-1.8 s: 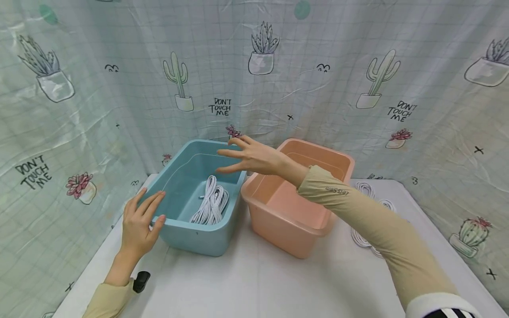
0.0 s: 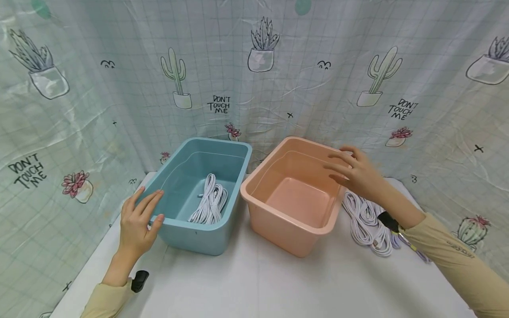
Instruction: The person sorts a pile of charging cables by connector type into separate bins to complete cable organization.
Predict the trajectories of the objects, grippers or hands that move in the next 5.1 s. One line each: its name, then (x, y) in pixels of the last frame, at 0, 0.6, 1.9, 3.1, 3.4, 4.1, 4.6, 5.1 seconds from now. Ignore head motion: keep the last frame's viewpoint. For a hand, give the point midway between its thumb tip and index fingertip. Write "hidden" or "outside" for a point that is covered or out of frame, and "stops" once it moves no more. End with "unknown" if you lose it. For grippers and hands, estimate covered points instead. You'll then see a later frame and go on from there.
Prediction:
coiled white charging cable: (356, 217) (356, 217) (356, 217) (356, 217) (365, 221) (366, 221) (381, 209) (393, 193)
right hand: (324, 171) (352, 185) (365, 208) (347, 211) (350, 212) (352, 212) (363, 204) (381, 194)

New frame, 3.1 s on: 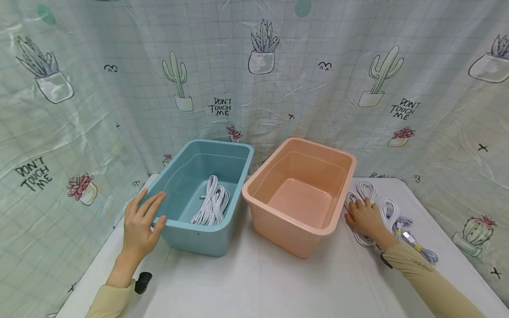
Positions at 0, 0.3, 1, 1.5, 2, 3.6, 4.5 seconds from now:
coiled white charging cable: (360, 220) (360, 220) (360, 220) (374, 207) (384, 193) (363, 154) (301, 150)
right hand: (349, 211) (352, 213) (354, 212) (365, 204) (383, 194) (350, 154) (290, 154)

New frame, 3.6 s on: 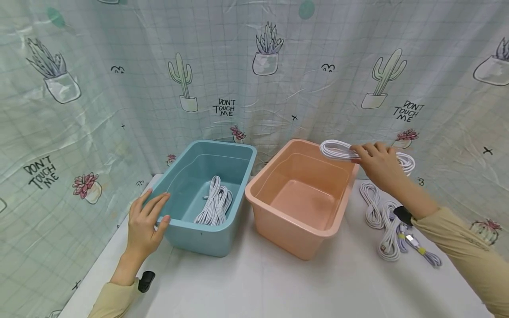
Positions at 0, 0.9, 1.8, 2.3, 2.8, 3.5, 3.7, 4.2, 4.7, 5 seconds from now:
coiled white charging cable: (367, 155) (305, 151) (244, 153) (217, 161) (213, 200) stops
right hand: (353, 156) (293, 155) (237, 152) (215, 155) (210, 158) (226, 156) (235, 159) (264, 162) (293, 170) (310, 170)

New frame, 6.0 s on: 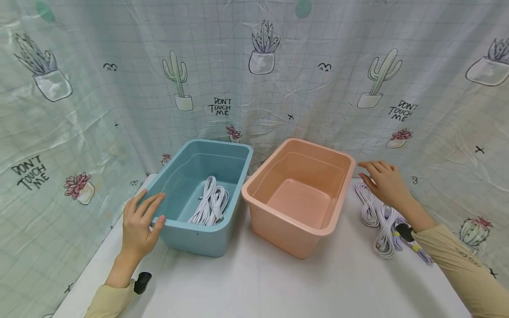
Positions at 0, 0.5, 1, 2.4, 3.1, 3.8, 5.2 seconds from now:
coiled white charging cable: (369, 204) (369, 204) (369, 204) (368, 206) (364, 208) (370, 203) (394, 179)
right hand: (359, 171) (373, 175) (372, 182) (360, 203) (354, 206) (360, 202) (391, 179)

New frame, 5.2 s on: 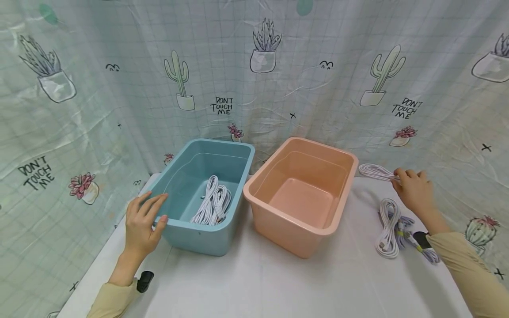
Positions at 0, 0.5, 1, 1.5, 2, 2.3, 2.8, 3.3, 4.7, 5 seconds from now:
coiled white charging cable: (394, 177) (399, 168) (393, 153) (365, 151) (328, 148) (316, 148) (287, 149) (258, 151) (220, 191) (220, 191)
right hand: (395, 178) (401, 169) (394, 154) (366, 152) (329, 152) (315, 151) (288, 149) (259, 151) (266, 147) (276, 148)

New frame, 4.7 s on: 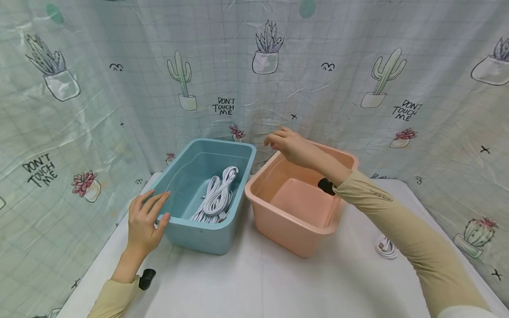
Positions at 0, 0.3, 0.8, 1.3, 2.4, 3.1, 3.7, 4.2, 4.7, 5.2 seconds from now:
coiled white charging cable: (387, 244) (387, 244) (387, 244) (387, 244) (387, 244) (387, 244) (387, 244) (387, 244) (392, 227) (390, 226)
right hand: (268, 146) (278, 148) (306, 156) (330, 167) (372, 193) (385, 213) (391, 227) (389, 231) (387, 233) (382, 233)

